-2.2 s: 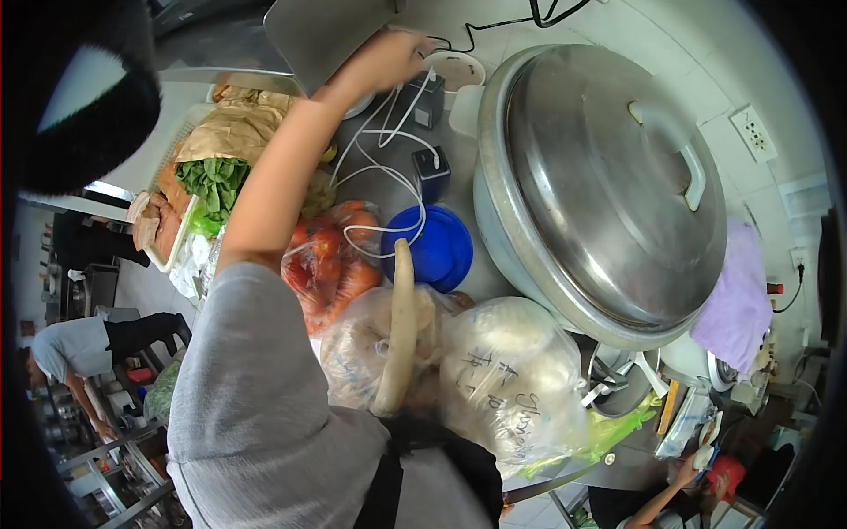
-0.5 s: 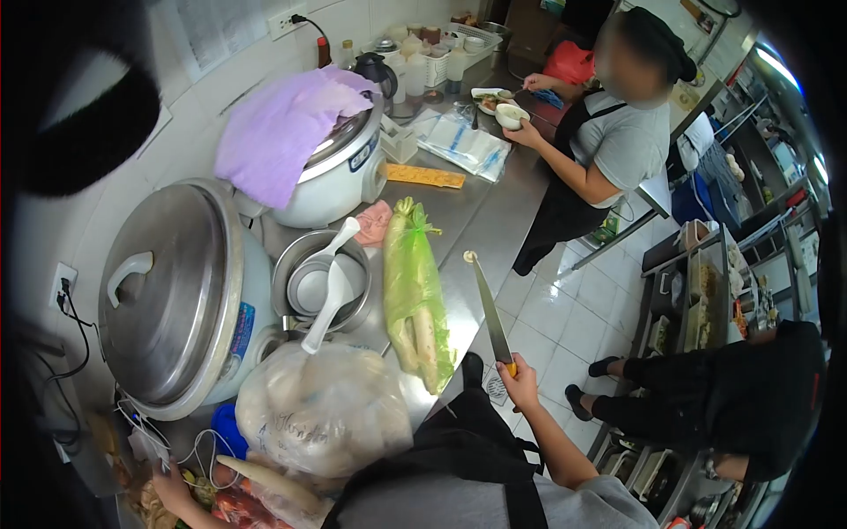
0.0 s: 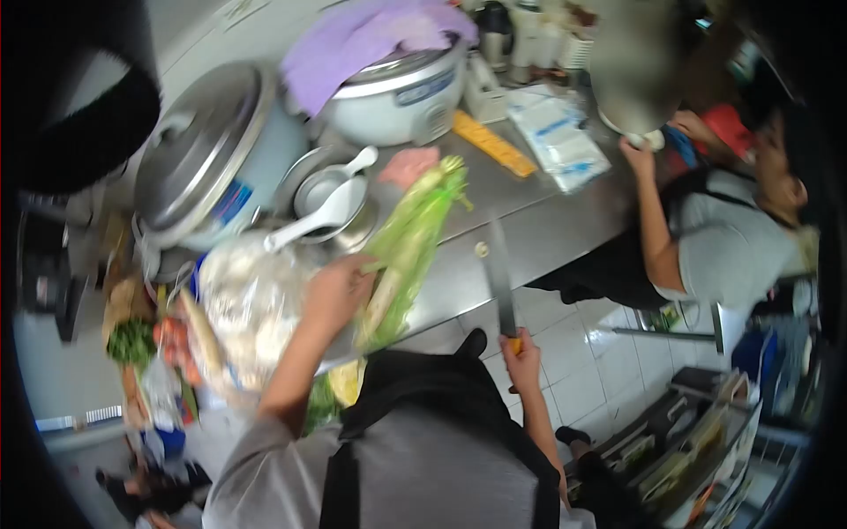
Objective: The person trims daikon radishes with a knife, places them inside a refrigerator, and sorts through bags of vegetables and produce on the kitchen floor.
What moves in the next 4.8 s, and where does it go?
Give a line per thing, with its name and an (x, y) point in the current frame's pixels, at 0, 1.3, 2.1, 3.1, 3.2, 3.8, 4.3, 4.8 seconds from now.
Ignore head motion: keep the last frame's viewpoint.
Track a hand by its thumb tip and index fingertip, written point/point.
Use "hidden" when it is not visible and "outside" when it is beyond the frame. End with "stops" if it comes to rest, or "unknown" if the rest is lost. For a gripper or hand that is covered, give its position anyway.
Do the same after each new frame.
long knife with yellow handle: (504, 302) (496, 298) (488, 292) (468, 287) (468, 288) (462, 292) (469, 297) (478, 298)
tapered white daikon radish: (401, 282) (392, 280) (400, 256) (399, 257) (398, 258) (402, 260) (407, 246) (370, 248)
left hand: (367, 279)/(368, 264) (364, 338)/(361, 310) (370, 315)/(364, 271) (365, 326)/(362, 312) (368, 323)/(362, 316) (372, 330)/(365, 313) (390, 297)/(384, 263) (355, 283)/(340, 261)
right hand: (501, 338)/(508, 339) (508, 332)/(516, 323) (500, 327)/(508, 318) (489, 325)/(495, 315) (488, 326)/(494, 316) (483, 330)/(490, 319) (488, 337)/(495, 325) (493, 335)/(499, 327)

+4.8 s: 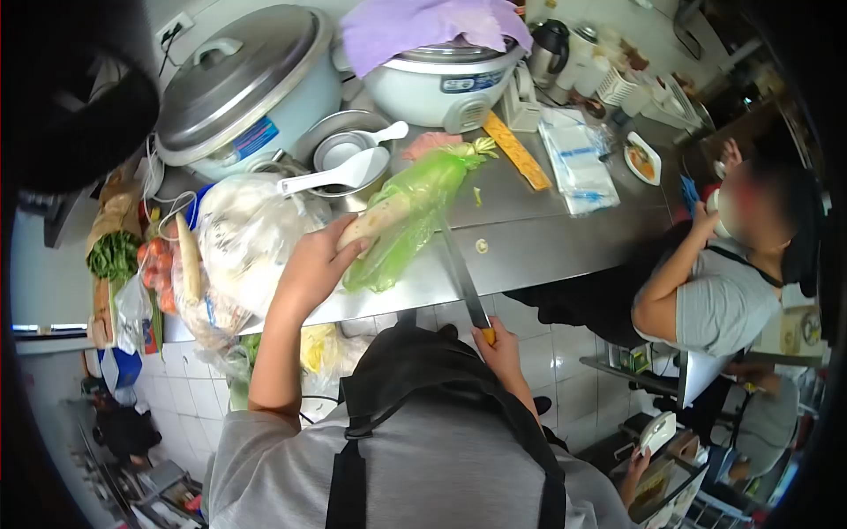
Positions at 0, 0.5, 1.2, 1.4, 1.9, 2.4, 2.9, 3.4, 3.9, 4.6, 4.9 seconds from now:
long knife with yellow handle: (468, 291) (479, 289) (459, 267) (446, 268) (474, 339) (465, 292) (448, 354) (465, 333) (484, 333) (489, 332) (486, 326)
tapered white daikon radish: (381, 216) (388, 271) (400, 274) (396, 271) (389, 261) (331, 300) (357, 298) (362, 294) (368, 308) stops
left hand: (365, 243)/(353, 219) (361, 308)/(355, 301) (390, 298)/(390, 297) (383, 305)/(384, 299) (372, 295)/(365, 275) (286, 351)/(284, 319) (306, 349)/(323, 324) (316, 337)/(328, 306) (424, 287)/(422, 265) stops
right hand: (474, 330)/(481, 323) (486, 332)/(493, 326) (456, 314)/(467, 310) (450, 314)/(467, 308) (469, 362)/(478, 361) (458, 313)/(477, 309) (446, 380)/(459, 360) (467, 358)/(476, 339) (491, 366)/(500, 351) (503, 364)/(513, 354) (502, 359)/(513, 350)

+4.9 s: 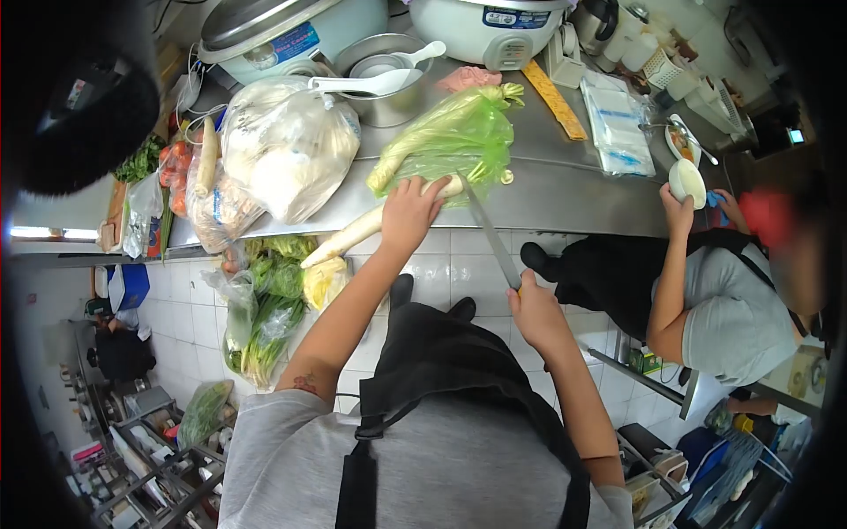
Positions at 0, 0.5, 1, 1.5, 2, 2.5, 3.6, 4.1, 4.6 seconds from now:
long knife with yellow handle: (500, 251) (484, 237) (479, 230) (479, 221) (477, 207) (478, 225) (479, 233) (480, 228) (475, 225)
tapered white daikon radish: (380, 218) (380, 221) (375, 224) (335, 210) (212, 145) (213, 162) stops
left hand: (441, 201)/(446, 177) (443, 206)/(450, 183) (439, 210)/(446, 183) (347, 227)/(327, 186) (219, 108)/(204, 108) (323, 152)/(334, 129) (359, 190)/(373, 165) (398, 182)/(383, 165) (406, 151)/(382, 151)
right hand: (512, 292)/(526, 286) (488, 269)/(500, 260) (483, 262)/(498, 248) (482, 264)/(497, 258) (481, 239)/(502, 251) (479, 265)/(498, 271) (490, 267)/(503, 266) (493, 267)/(504, 264) (487, 256)/(499, 254)

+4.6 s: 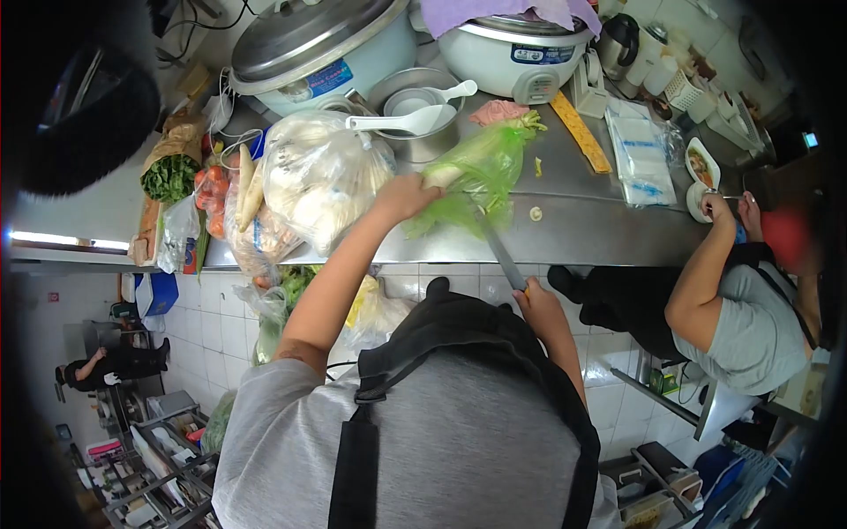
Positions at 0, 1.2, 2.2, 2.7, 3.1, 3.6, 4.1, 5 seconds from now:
long knife with yellow handle: (506, 262) (527, 246) (541, 274) (569, 228) (561, 252) (549, 258) (544, 270) (536, 257)
green plastic bag: (483, 172) (483, 173) (496, 188) (493, 186) (497, 184) (491, 181) (489, 188) (505, 176)
long slender white daikon radish: (447, 173) (396, 165) (415, 238) (420, 228) (420, 230) (402, 221) (380, 228) (378, 224)
bunch of green daikon tops: (529, 124) hidden hidden (494, 175) (506, 175) (519, 172) (520, 169) (503, 170)
left hand: (442, 193)/(418, 190) (377, 170)/(364, 146) (380, 262)/(377, 248) (381, 260)/(382, 236) (445, 230)/(446, 195) (421, 223)/(427, 189) (415, 223)/(419, 200) (417, 230)/(427, 191)
right hand: (516, 292)/(526, 289) (532, 270)/(544, 260) (566, 311)/(582, 301) (575, 250)/(586, 242) (570, 286)/(585, 284) (549, 288)/(561, 284) (549, 299)/(564, 299) (540, 288)/(552, 285)

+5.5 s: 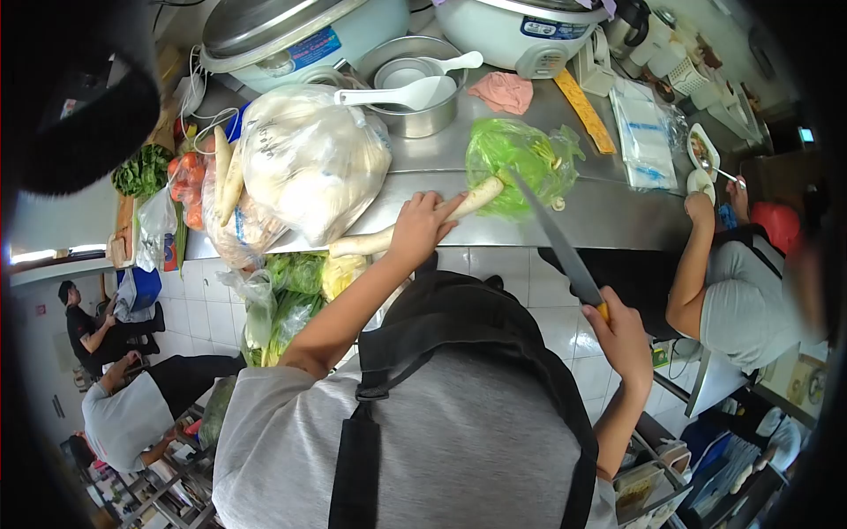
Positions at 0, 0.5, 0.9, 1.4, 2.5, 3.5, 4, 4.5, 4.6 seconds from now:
long knife with yellow handle: (570, 261) (551, 239) (545, 233) (518, 209) (516, 223) (595, 268) (577, 180) (576, 156) (579, 157)
green plastic bag: (521, 165) (521, 165) (521, 165) (521, 165) (521, 165) (510, 162) (436, 178) (437, 167) (437, 167)
long slender white daikon radish: (421, 225) (419, 228) (421, 228) (417, 229) (203, 174) (198, 202) stops
left hand: (455, 223)/(465, 194) (455, 226)/(466, 198) (456, 227)/(467, 198) (455, 228)/(464, 200) (211, 160)/(199, 155) (559, 227)/(571, 177) (481, 201)/(488, 165) (564, 185)/(549, 138) (568, 193)/(554, 144)
right hand: (586, 308)/(599, 304) (571, 276)/(584, 272) (567, 265)/(578, 259) (530, 234)/(540, 229) (508, 264)/(522, 267) (578, 307)/(596, 300) (578, 222)/(587, 210) (584, 195)/(589, 180) (586, 197)/(591, 181)

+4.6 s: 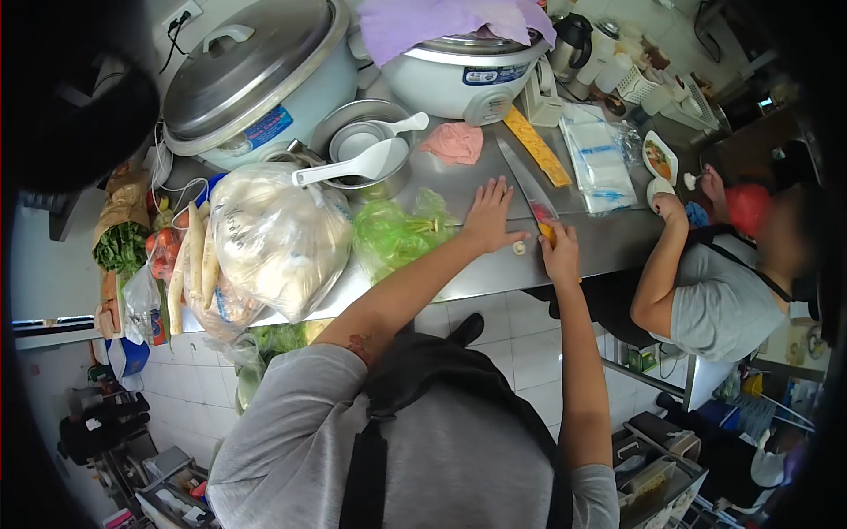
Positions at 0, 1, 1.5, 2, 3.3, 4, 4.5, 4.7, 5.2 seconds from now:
green plastic bag: (398, 231) (404, 245) (406, 244) (415, 245) (349, 333) (313, 482) (283, 502) (265, 528) outside
bunch of green daikon tops: (422, 226) (422, 226) (422, 226) (430, 216) (372, 361) (305, 508) (255, 520) (235, 507) outside
left hand: (526, 237)/(507, 190) (395, 269)/(395, 247) (401, 280)/(393, 248) (394, 274)/(397, 246) (373, 395)/(358, 382) (307, 508)/(313, 506) (271, 521)/(259, 516) outside outside
right hand: (544, 236)/(548, 220) (484, 248)/(485, 227) (515, 242)/(510, 231) (430, 227)/(444, 211) (382, 370)/(372, 349) (315, 508)/(306, 496) (250, 514)/(261, 514) (233, 503)/(238, 501) outside

